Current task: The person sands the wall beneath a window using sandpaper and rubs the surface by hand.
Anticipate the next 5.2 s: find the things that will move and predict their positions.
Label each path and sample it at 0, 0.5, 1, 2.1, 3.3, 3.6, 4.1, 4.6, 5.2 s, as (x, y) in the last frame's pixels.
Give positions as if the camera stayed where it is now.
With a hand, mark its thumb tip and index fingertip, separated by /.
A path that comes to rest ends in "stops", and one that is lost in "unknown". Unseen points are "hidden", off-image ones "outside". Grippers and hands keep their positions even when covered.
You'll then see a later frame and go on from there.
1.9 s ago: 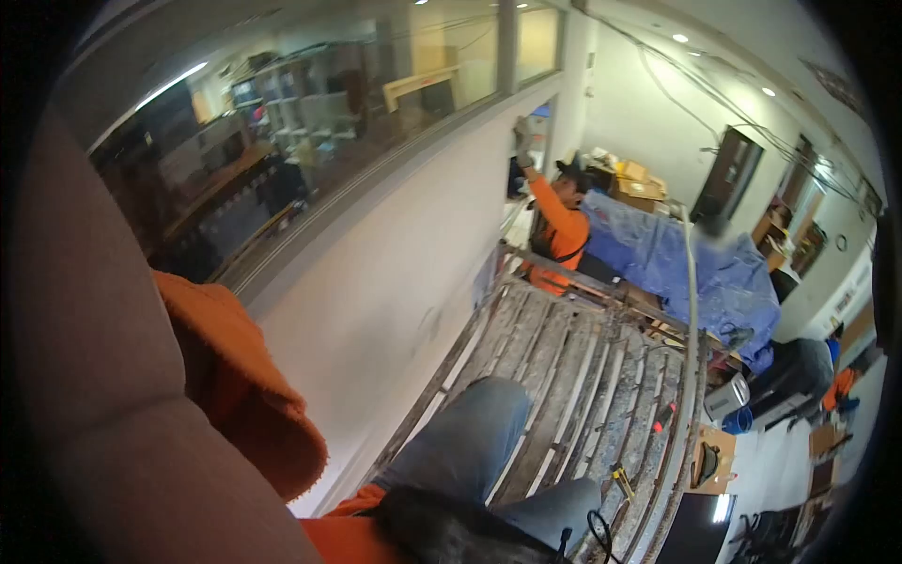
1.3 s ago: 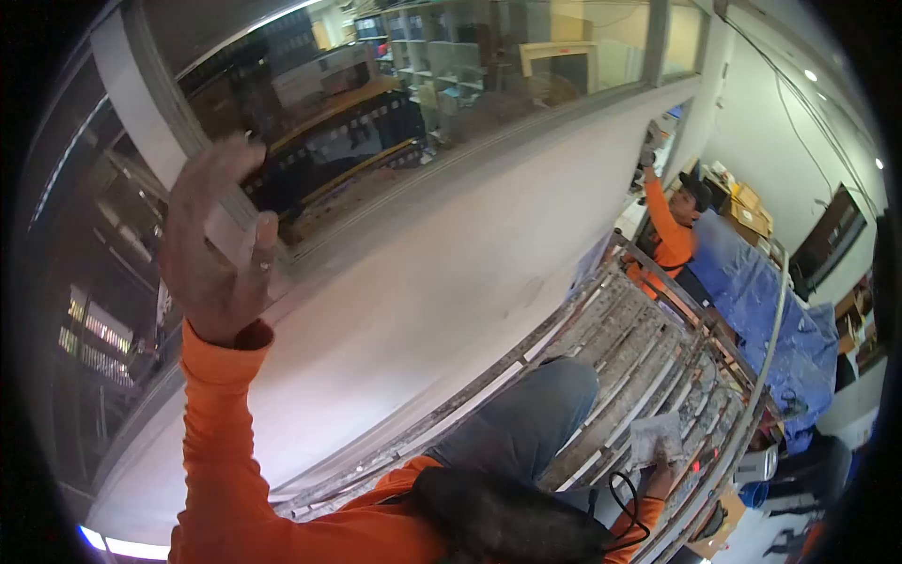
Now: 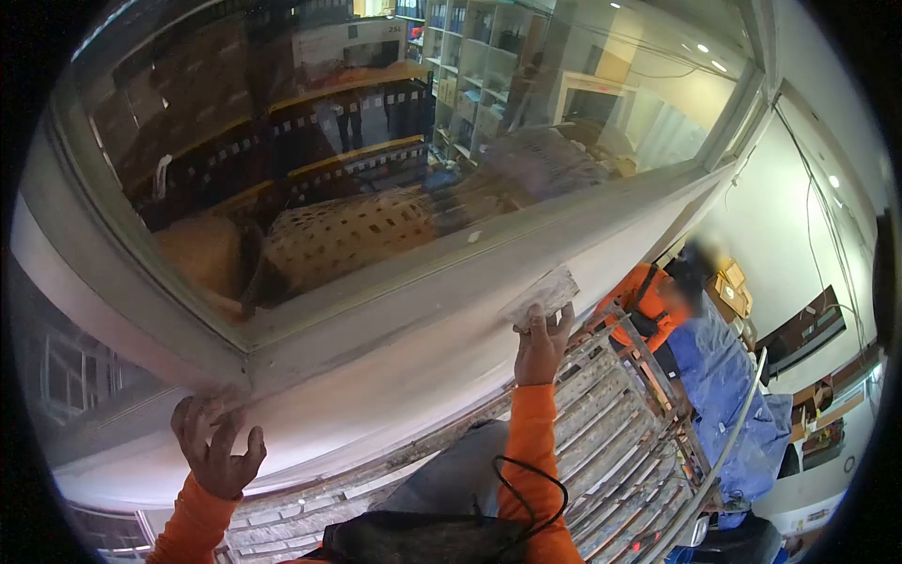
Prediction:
dusty sandpaper pad: (541, 298) (540, 398) (635, 561) hidden hidden hidden hidden hidden hidden
left hand: (247, 426)/(237, 408) (274, 536)/(267, 529) outside unknown
right hand: (532, 309)/(548, 292) (533, 423)/(592, 380) outside/(667, 534) unknown

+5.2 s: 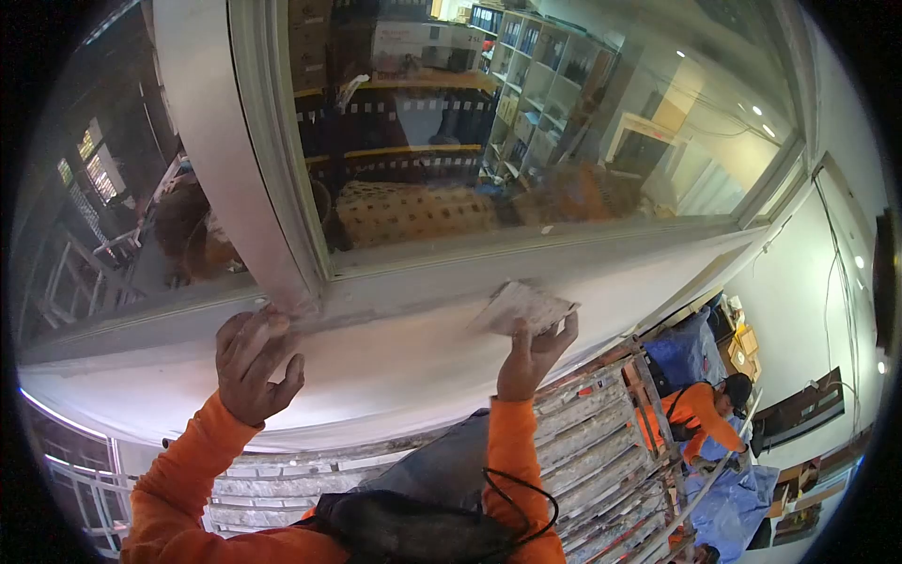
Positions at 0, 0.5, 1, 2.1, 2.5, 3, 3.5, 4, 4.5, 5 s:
dusty sandpaper pad: (524, 310) (514, 317) (538, 311) (521, 400) (580, 514) (553, 536) (553, 526) (495, 482) (504, 482) (573, 457)
left hand: (288, 357)/(290, 338) (290, 359)/(292, 342) (292, 363)/(293, 347) (301, 404)/(303, 384) (425, 406)/(458, 365) (366, 417)/(401, 389) (284, 468)/(281, 442) (243, 421)/(253, 423) (230, 416)/(247, 427) (196, 447)/(183, 431)
right hand: (522, 320)/(569, 302) (512, 326)/(559, 306) (523, 326)/(570, 309) (521, 419)/(540, 405) (555, 533)/(572, 526) (549, 538)/(559, 530) (565, 524)/(566, 509) (498, 495)/(506, 472) (501, 500)/(507, 479) (554, 474)/(567, 460)

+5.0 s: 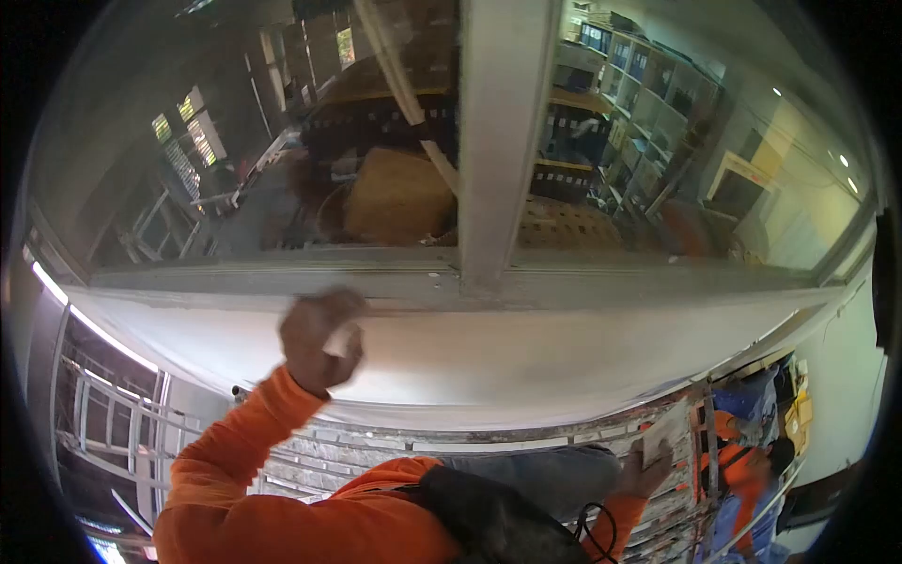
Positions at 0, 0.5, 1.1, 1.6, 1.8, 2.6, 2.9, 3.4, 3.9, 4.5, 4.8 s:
dusty sandpaper pad: (662, 431) (625, 413) (517, 364) (488, 322) (478, 328) (491, 326) (471, 343) (473, 345) (492, 355) (426, 385) (329, 383)
left hand: (363, 333)/(363, 310) (338, 334)/(334, 281) (253, 321)/(225, 289) (259, 324)/(226, 289) (259, 323)/(225, 288) (258, 326)/(224, 289) (259, 326)/(222, 289) (257, 327)/(219, 289) (256, 328)/(219, 288) (256, 331)/(220, 295) (261, 382)/(235, 343)
right hand: (645, 444)/(656, 435) (626, 426)/(635, 408) (514, 373)/(548, 358) (479, 332)/(515, 323) (473, 337)/(507, 328) (481, 337)/(518, 330) (464, 346)/(500, 338) (465, 349)/(501, 340) (484, 362)/(509, 355) (407, 398)/(443, 379) (317, 382)/(334, 359)

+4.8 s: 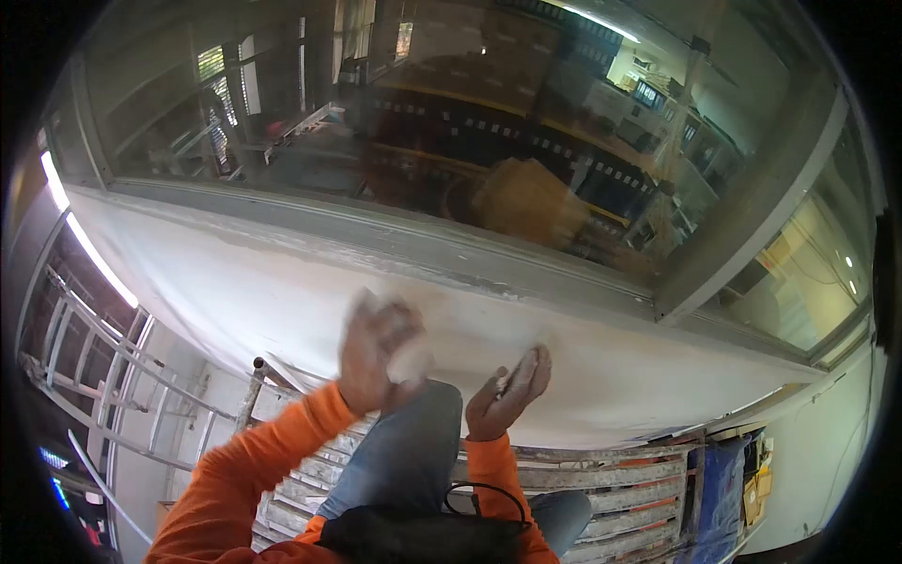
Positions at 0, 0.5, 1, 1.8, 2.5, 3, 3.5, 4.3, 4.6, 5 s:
dusty sandpaper pad: (521, 376) (426, 337) (380, 316) (370, 326) (391, 328) (401, 326) (423, 325) (438, 329) (424, 327) (469, 331)
left hand: (433, 369)/(422, 317) (405, 342)/(413, 336) (361, 309)/(361, 307) (356, 326)/(346, 309) (361, 325)/(353, 305) (368, 320)/(362, 309) (384, 321)/(378, 309) (409, 326)/(400, 316) (388, 328)/(384, 316) (436, 329)/(424, 325)
right hand: (505, 374)/(533, 352) (450, 363)/(477, 339) (429, 339)/(419, 337) (408, 334)/(393, 338) (431, 343)/(418, 344) (442, 341)/(429, 344) (459, 340)/(447, 343) (479, 345)/(462, 352) (469, 344)/(456, 348) (500, 347)/(482, 353)

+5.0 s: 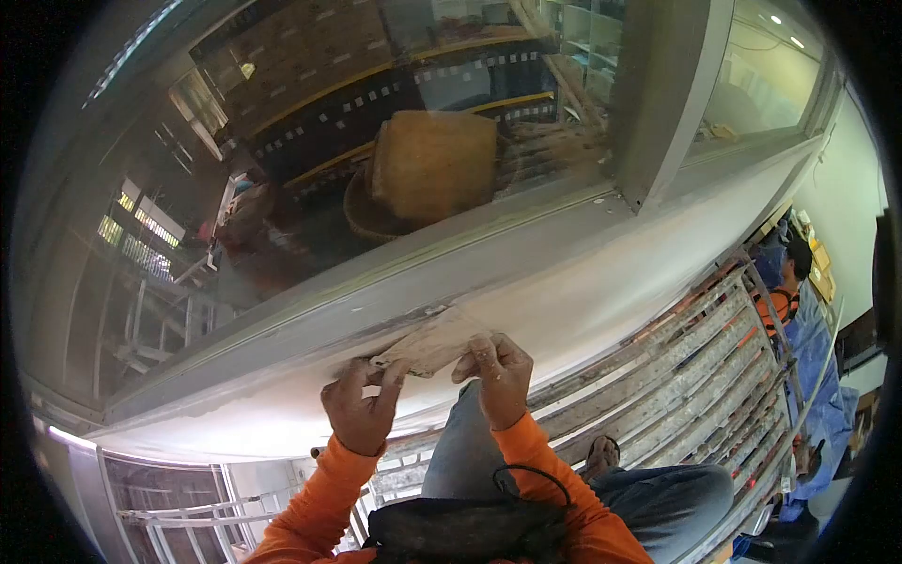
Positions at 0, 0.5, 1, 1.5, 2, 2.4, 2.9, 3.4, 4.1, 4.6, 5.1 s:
dusty sandpaper pad: (434, 343) (423, 344) (444, 344) (509, 325) (501, 317) (469, 321) (495, 312) (515, 307) (551, 310) (540, 311) (537, 303)
left hand: (398, 366)/(384, 370) (391, 372)/(376, 376) (417, 368)/(403, 369) (476, 346)/(460, 347) (475, 341)/(458, 348) (439, 348)/(426, 341) (465, 338)/(449, 342) (489, 333)/(472, 339) (525, 326)/(505, 329) (517, 334)/(501, 335) (519, 332)/(499, 335)
right hand: (477, 335)/(466, 349) (470, 339)/(461, 351) (501, 336)/(491, 345) (540, 325)/(524, 336) (537, 312)/(523, 324) (520, 317)/(506, 332) (539, 310)/(523, 323) (554, 308)/(538, 321) (575, 308)/(560, 321) stops

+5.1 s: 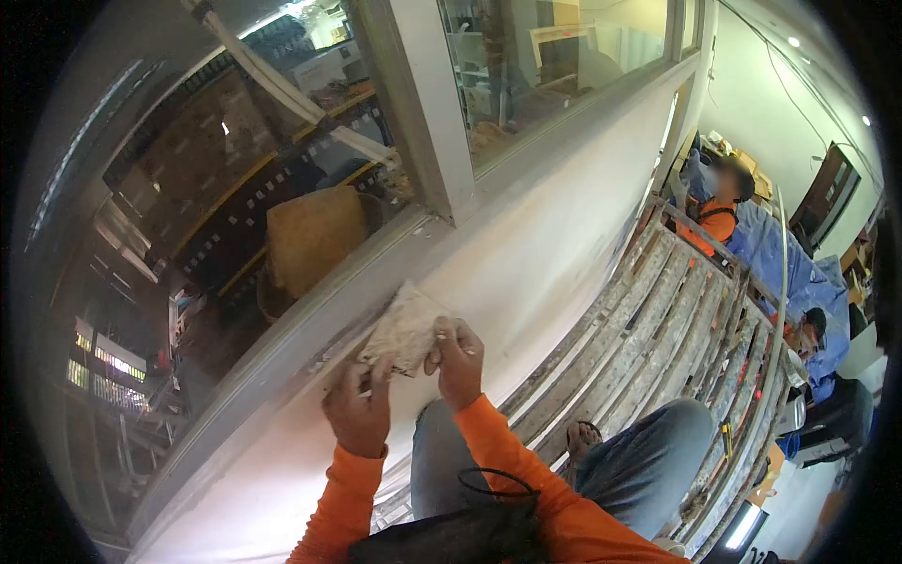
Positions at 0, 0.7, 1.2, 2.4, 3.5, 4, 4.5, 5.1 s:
dusty sandpaper pad: (403, 330) (445, 305) (454, 283) (473, 266) (481, 253) (492, 243) (503, 246) (518, 230)
left hand: (387, 360)/(373, 367) (422, 328)/(407, 338) (436, 309)/(422, 321) (458, 288)/(444, 300) (473, 278)/(459, 283) (484, 266)/(471, 275) (490, 264)/(478, 270) (512, 240)/(495, 247)
right hand: (446, 317)/(437, 335) (472, 301)/(462, 321) (485, 278)/(474, 298) (502, 265)/(490, 280) (517, 253)/(504, 269) (520, 245)/(505, 254) (527, 245)/(513, 258) (540, 228)/(526, 242)

